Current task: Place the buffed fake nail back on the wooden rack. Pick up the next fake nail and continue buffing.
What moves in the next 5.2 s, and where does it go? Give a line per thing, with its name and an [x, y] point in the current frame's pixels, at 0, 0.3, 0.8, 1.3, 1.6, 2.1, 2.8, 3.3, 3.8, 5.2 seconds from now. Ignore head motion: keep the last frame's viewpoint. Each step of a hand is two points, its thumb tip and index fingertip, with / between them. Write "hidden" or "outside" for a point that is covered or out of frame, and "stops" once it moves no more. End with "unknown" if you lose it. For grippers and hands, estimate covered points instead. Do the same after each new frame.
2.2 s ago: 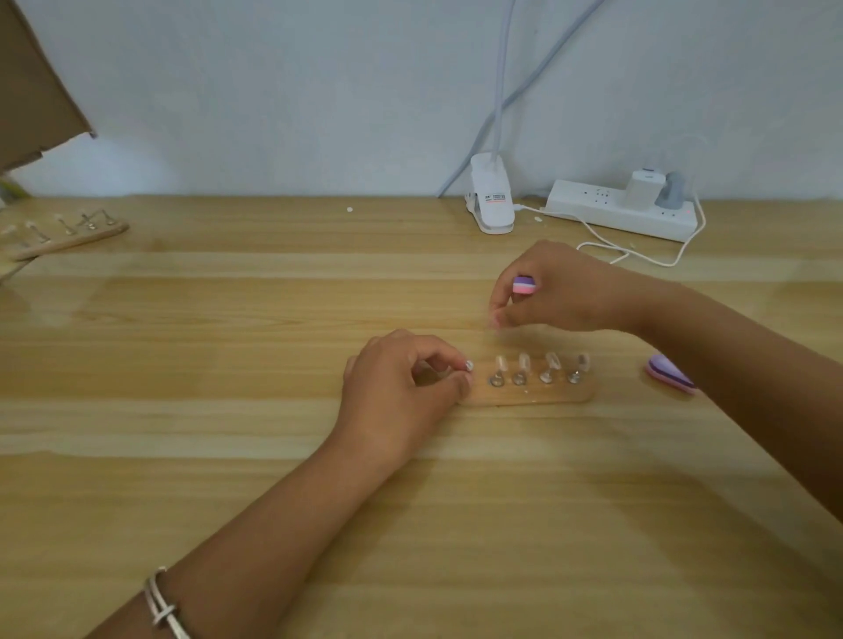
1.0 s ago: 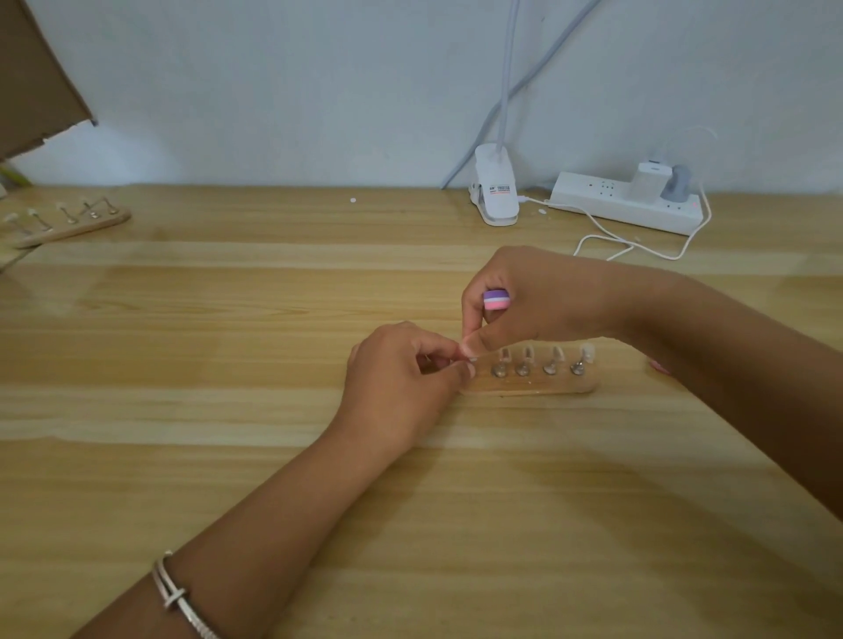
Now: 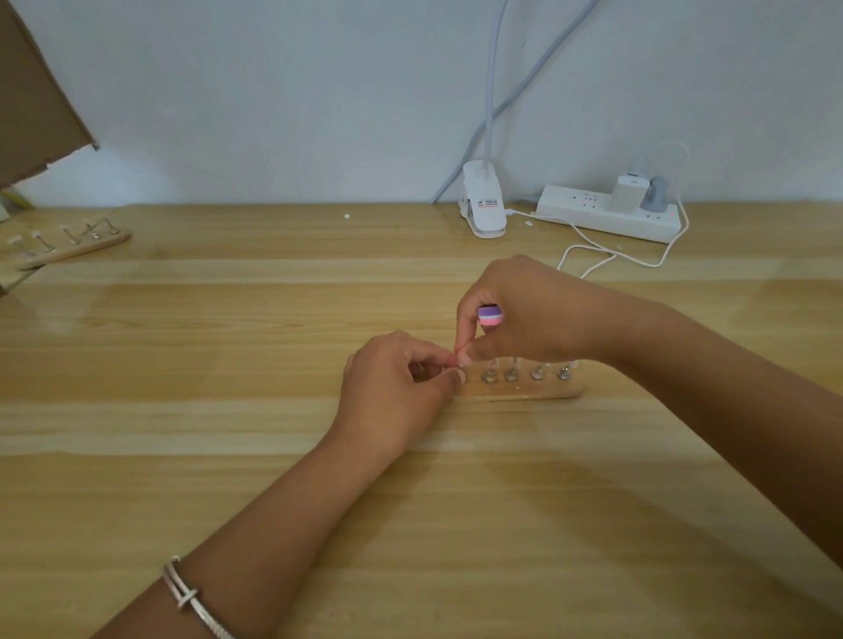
purple and pink nail buffer: [490, 315] [546, 325] [546, 363] [565, 406] [622, 389] [580, 391] [532, 393] [529, 404] [527, 398] [542, 381]
clear fake nail: [494, 362] [494, 362] [492, 364] [498, 388] [529, 370] [521, 375] hidden hidden hidden [517, 380]
small metal nail holder: [490, 377] [490, 377] [496, 377] [503, 377] [508, 377] hidden hidden hidden hidden hidden
left hand: [465, 369]/[467, 364] [478, 382]/[477, 365] [478, 386]/[476, 365] [482, 389]/[477, 365] [534, 390]/[531, 354] [523, 389]/[533, 384] [520, 399]/[532, 383] [513, 403]/[531, 389] [516, 389]/[532, 378] [506, 382]/[525, 404]
right hand: [456, 361]/[456, 358] [487, 353]/[494, 347] [490, 376]/[495, 363] [502, 392]/[500, 386] [524, 391]/[521, 361] [586, 377]/[569, 369] [547, 405]/[523, 385] [549, 398]/[525, 385] [548, 391]/[524, 370] [567, 368]/[544, 360]

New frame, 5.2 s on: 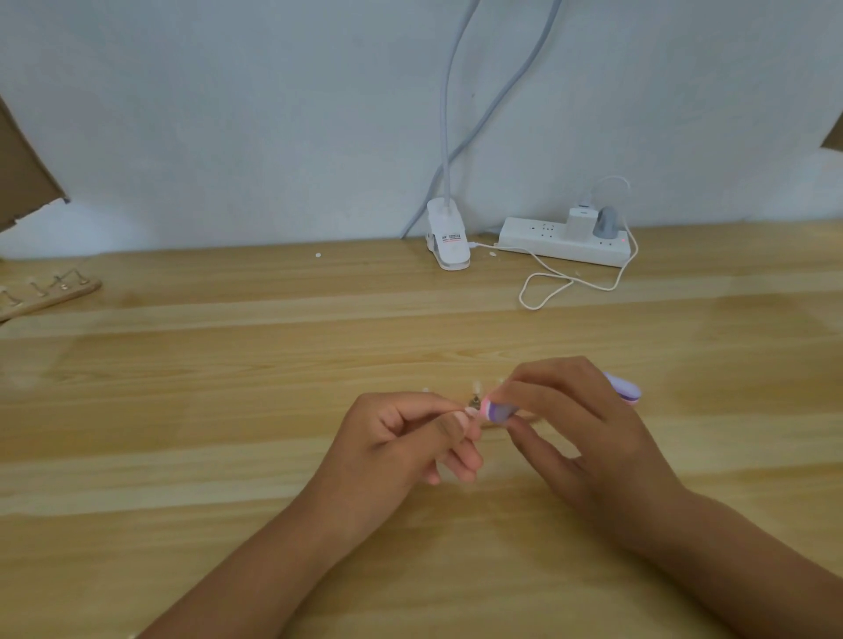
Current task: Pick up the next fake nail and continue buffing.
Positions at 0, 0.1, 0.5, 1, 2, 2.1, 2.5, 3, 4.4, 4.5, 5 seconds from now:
purple and pink nail buffer: [498, 411] [491, 419] [472, 443] [503, 403] [488, 437] [471, 463] [485, 424] [505, 400] [456, 434] [493, 397] [490, 402]
left hand: [462, 415]/[481, 434] [463, 415]/[483, 439] [473, 419]/[479, 461] [467, 414]/[472, 460] [481, 435]/[496, 462] [485, 438]/[498, 457] [483, 435]/[492, 420] [481, 435]/[484, 421] [483, 443]/[462, 436] [470, 434]/[458, 429] [479, 438]/[469, 430]
right hand: [520, 397]/[499, 390] [510, 404]/[489, 396] [496, 421]/[472, 406] [526, 395]/[498, 379] [521, 409]/[484, 411] [505, 427]/[469, 426] [513, 412]/[483, 389] [543, 392]/[498, 389] [486, 430]/[465, 423] [521, 396]/[505, 396] [515, 403]/[505, 400]

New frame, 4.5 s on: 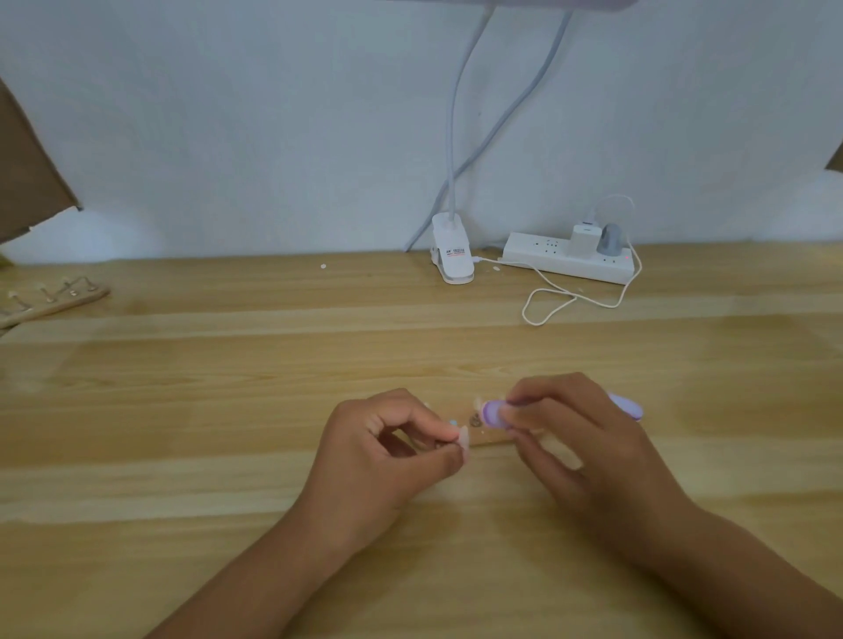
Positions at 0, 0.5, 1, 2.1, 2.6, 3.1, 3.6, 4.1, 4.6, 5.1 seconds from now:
purple and pink nail buffer: [494, 414] [490, 420] [473, 451] [481, 446] [511, 411] [469, 462] [502, 419] [482, 448] [505, 414] [470, 450]
left hand: [470, 451]/[458, 446] [478, 456]/[469, 448] [484, 445]/[481, 432] [476, 436]/[492, 461] [463, 430]/[461, 472] [474, 440]/[477, 484] [469, 436]/[470, 482] [469, 445]/[477, 482] [460, 445]/[478, 468] [469, 448]/[481, 439]
right hand: [522, 414]/[506, 413] [515, 421]/[505, 418] [499, 443]/[472, 428] [518, 425]/[484, 421] [534, 409]/[512, 391] [500, 442]/[475, 428] [527, 417]/[500, 401] [510, 430]/[482, 416] [532, 413]/[500, 399] [502, 435]/[473, 421]

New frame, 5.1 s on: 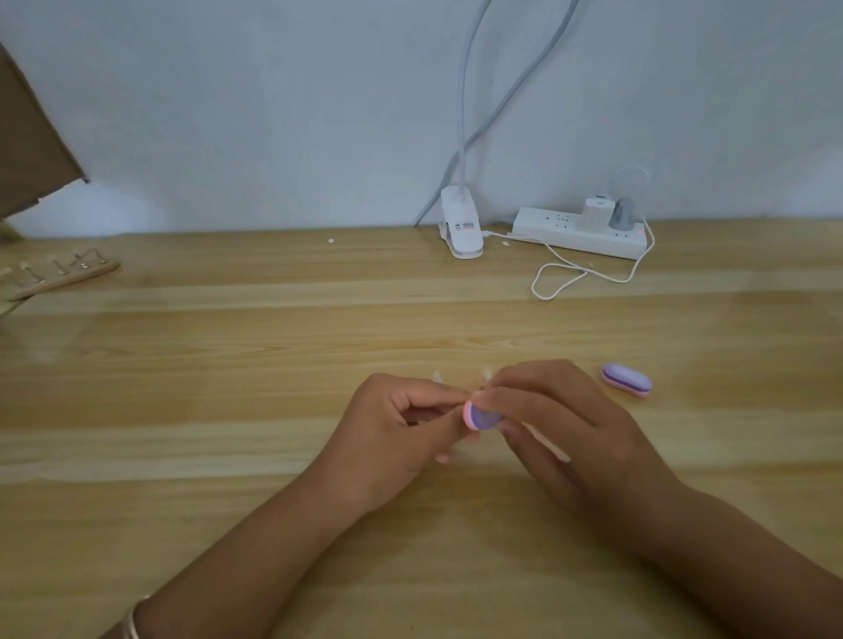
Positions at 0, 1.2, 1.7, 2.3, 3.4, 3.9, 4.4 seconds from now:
purple and pink nail buffer: [481, 416] [484, 416] [520, 371] [514, 382] [524, 384] [484, 426] [521, 380]
left hand: [479, 414]/[492, 405] [479, 422]/[484, 415] [476, 410]/[481, 404] [484, 399]/[492, 407] [481, 407]/[482, 454] [472, 409]/[448, 447] [482, 403]/[471, 451]
right hand: [512, 403]/[484, 388] [519, 406]/[486, 400] [534, 380]/[512, 360] [537, 381]/[515, 369] [541, 381]/[525, 365] [506, 410]/[487, 393] [537, 378]/[521, 358]

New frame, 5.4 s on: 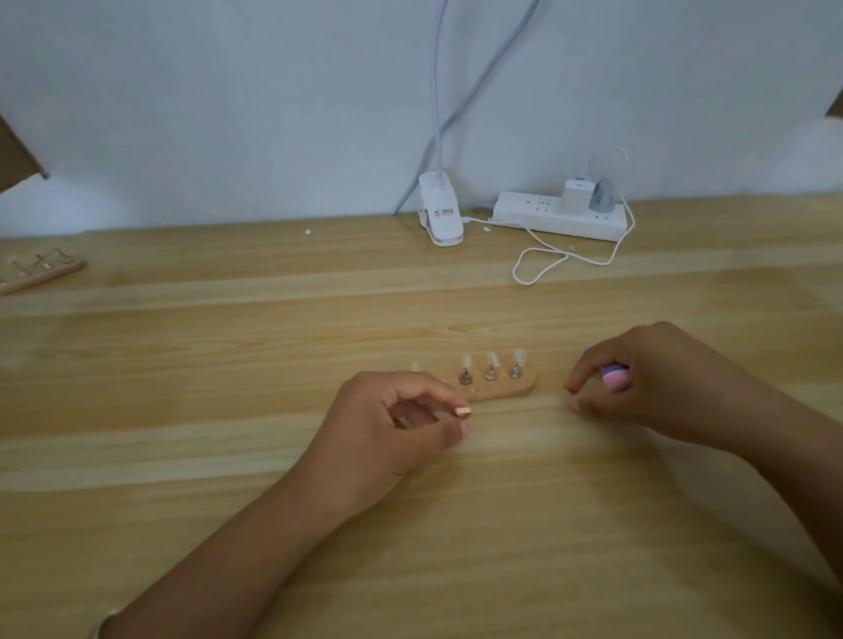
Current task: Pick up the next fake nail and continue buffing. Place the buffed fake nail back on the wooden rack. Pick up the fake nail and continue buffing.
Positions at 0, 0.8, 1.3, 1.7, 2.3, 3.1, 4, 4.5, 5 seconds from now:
purple and pink nail buffer: [615, 378] [581, 385] [523, 413] [504, 425] [502, 431] [495, 441] [532, 389] [503, 369] [471, 384]
clear fake nail: [569, 393] [540, 399] [475, 419] [459, 425] [455, 423] hidden [458, 426] [448, 394] [452, 389]
small metal nail holder: [462, 411] [456, 427] [457, 427] [452, 428] [449, 428] [441, 429] [450, 432] [438, 402] hidden
left hand: [471, 427]/[471, 410] [467, 440]/[466, 426] [468, 441]/[465, 427] [467, 442]/[462, 429] [464, 441]/[463, 432] [463, 441]/[463, 432] [474, 443]/[471, 424] [453, 405]/[462, 401] [461, 405]/[465, 395]
right hand: [569, 397]/[570, 399] [538, 391]/[544, 392] [478, 434]/[485, 426] [463, 440]/[462, 427] [468, 448]/[468, 428] [469, 439]/[473, 432] [527, 394]/[512, 383] [512, 391]/[484, 356] [494, 380]/[469, 375]

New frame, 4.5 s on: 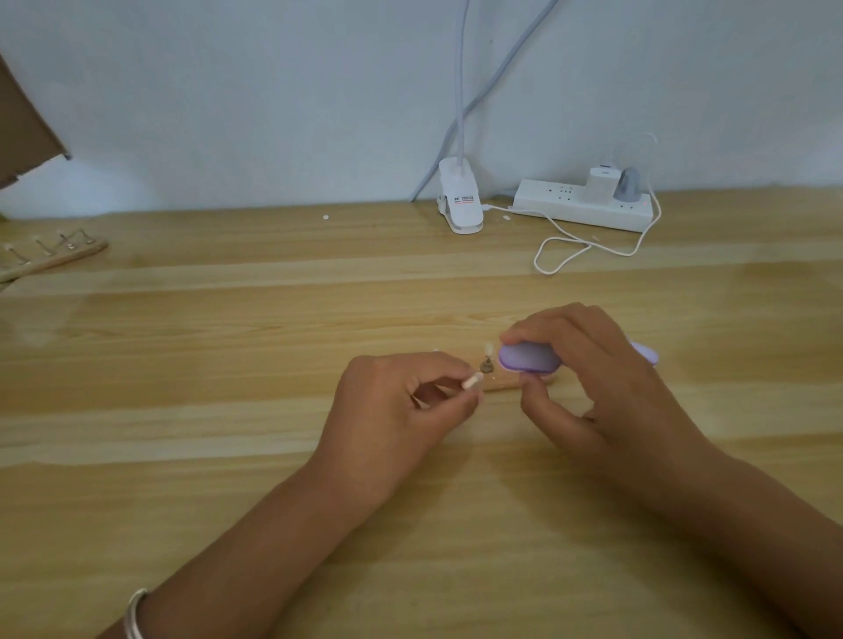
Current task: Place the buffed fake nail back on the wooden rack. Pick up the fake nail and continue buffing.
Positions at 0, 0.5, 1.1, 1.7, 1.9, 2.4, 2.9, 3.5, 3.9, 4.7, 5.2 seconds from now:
purple and pink nail buffer: [528, 357] [496, 371] [522, 344] [507, 366] [511, 363] [514, 352] [514, 350] [547, 322] [536, 332] [498, 365] [484, 383]
clear fake nail: [472, 381] [477, 375] [484, 368] [482, 367] [478, 363] [428, 310] [471, 351] [448, 368] hidden hidden hidden
clear fake nail on metal holder: [487, 360] [487, 360] [487, 360] [487, 360] [487, 360] [487, 360] [487, 360] [487, 360] [471, 377] hidden hidden
left hand: [477, 392]/[486, 388] [485, 392]/[490, 382] [489, 385]/[494, 376] [483, 379]/[499, 386] [479, 373]/[494, 387] [437, 326]/[437, 313] [488, 363]/[479, 361] [471, 396]/[450, 364] [483, 393]/[474, 382] [486, 376]/[496, 376] [487, 371]/[493, 373]
right hand: [537, 379]/[510, 343] [519, 368]/[494, 362] [544, 348]/[521, 327] [542, 350]/[508, 345] [539, 354]/[513, 346] [544, 351]/[512, 340] [533, 355]/[508, 335] [537, 338]/[547, 314] [527, 349]/[533, 322] [529, 354]/[502, 339] [521, 359]/[490, 351]

